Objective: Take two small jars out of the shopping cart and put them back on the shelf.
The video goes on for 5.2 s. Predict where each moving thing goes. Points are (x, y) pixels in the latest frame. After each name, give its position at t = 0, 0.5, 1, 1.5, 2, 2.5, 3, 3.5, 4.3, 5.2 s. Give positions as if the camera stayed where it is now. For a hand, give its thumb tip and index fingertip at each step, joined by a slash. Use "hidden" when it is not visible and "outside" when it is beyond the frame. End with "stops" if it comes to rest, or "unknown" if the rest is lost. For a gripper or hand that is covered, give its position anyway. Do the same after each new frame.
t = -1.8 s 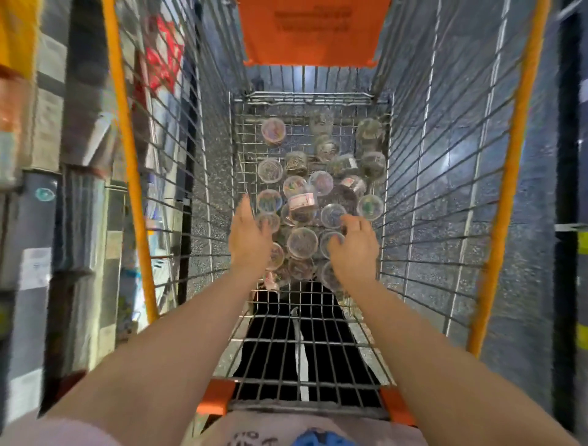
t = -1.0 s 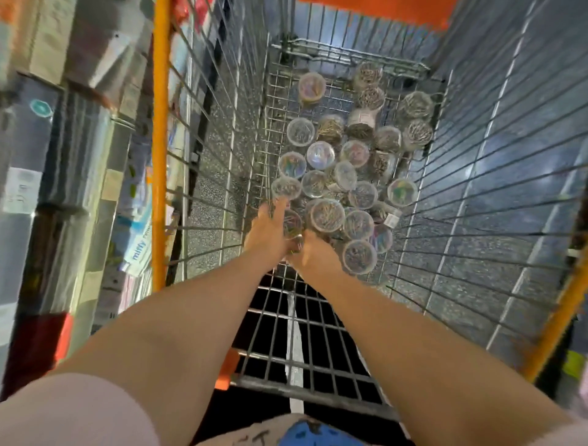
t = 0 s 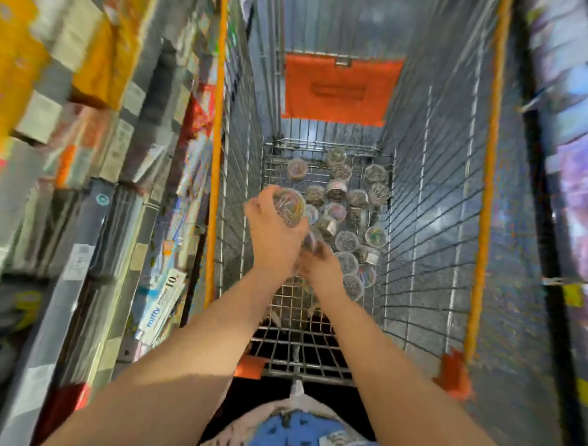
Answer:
small clear jar of colored paper clips: (288, 206) (261, 122) hidden hidden hidden hidden hidden hidden hidden hidden
small clear jar of colored paper clips: (311, 241) (333, 119) hidden hidden hidden hidden hidden hidden hidden hidden
left hand: (304, 220)/(284, 190) (307, 148)/(235, 70) unknown
right hand: (294, 252)/(302, 246) (330, 141)/(348, 166) unknown

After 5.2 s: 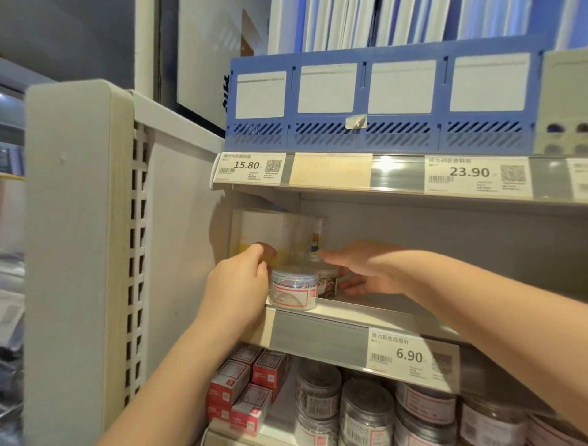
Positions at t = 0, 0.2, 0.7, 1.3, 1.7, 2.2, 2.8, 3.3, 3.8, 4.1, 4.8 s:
left hand: (256, 258)/(270, 250) (254, 261)/(270, 254) (257, 261)/(269, 261) (259, 261)/(269, 241) (334, 294)/(346, 270) unknown
right hand: (312, 256)/(322, 264) (314, 259)/(318, 264) (321, 263)/(316, 262) (337, 268)/(328, 262) (396, 286)/(381, 266) unknown

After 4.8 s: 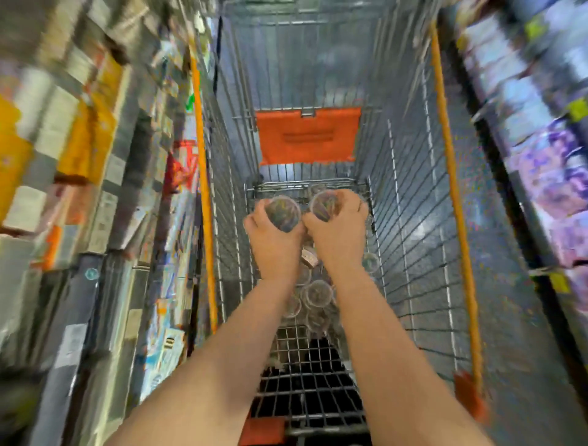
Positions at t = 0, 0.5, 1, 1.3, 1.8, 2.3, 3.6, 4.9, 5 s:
small clear jar of colored paper clips: (283, 213) (173, 224) hidden hidden hidden hidden hidden hidden hidden
small clear jar of colored paper clips: (325, 206) (323, 173) hidden hidden hidden hidden hidden hidden hidden
left hand: (305, 218)/(269, 202) (254, 202)/(135, 169) unknown
right hand: (306, 215)/(335, 193) (268, 208)/(343, 83) unknown

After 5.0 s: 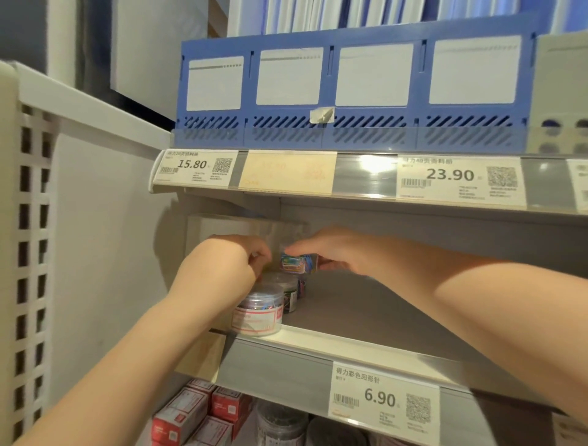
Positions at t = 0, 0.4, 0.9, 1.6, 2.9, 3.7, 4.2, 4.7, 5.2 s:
small clear jar of colored paper clips: (298, 261) (289, 262) (287, 260) (287, 259) (294, 278) stops
left hand: (262, 252)/(272, 257) (265, 252)/(271, 257) (264, 252)/(270, 258) (265, 251)/(272, 256) outside/(576, 429) unknown
right hand: (282, 252)/(292, 255) (268, 258)/(279, 259) (272, 268)/(284, 256) (268, 262)/(296, 237) outside/(569, 425) unknown

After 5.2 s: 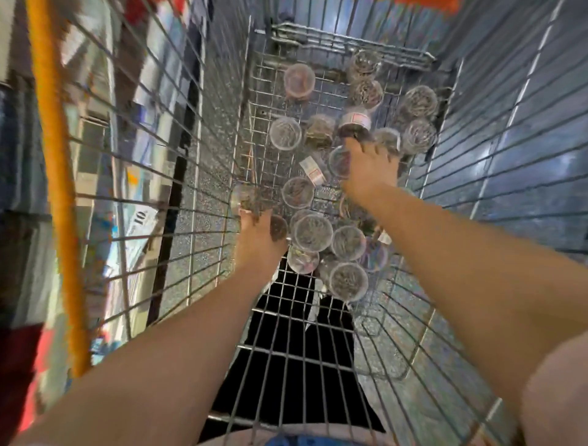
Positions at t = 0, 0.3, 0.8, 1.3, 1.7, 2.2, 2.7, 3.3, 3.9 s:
small clear jar of colored paper clips: (276, 227) (277, 227) (262, 222) hidden hidden hidden hidden hidden hidden
small clear jar of colored paper clips: (342, 162) (338, 164) (351, 173) hidden hidden hidden hidden hidden hidden
left hand: (285, 240)/(267, 207) (284, 240)/(270, 209) (287, 235)/(240, 200) unknown
right hand: (348, 177)/(352, 136) (339, 173)/(351, 141) (324, 201)/(359, 151) unknown

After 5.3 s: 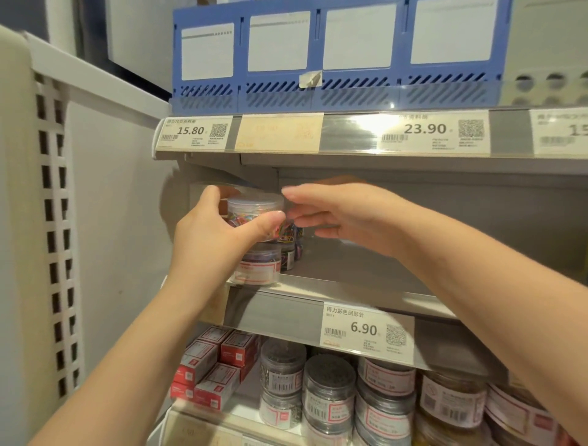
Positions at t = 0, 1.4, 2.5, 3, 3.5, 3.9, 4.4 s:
small clear jar of colored paper clips: (255, 217) (258, 235) stops
left hand: (281, 209)/(241, 204) (266, 246)/(231, 229) (270, 244)/(229, 216) (272, 241)/(229, 213) (271, 244)/(231, 208) (272, 243)/(230, 205) (279, 239)/(235, 190)
right hand: (279, 199)/(275, 206) (254, 249)/(274, 212) (293, 244)/(296, 225) (276, 247)/(286, 223) (276, 247)/(286, 222) (281, 250)/(290, 222) (306, 235)/(309, 233)

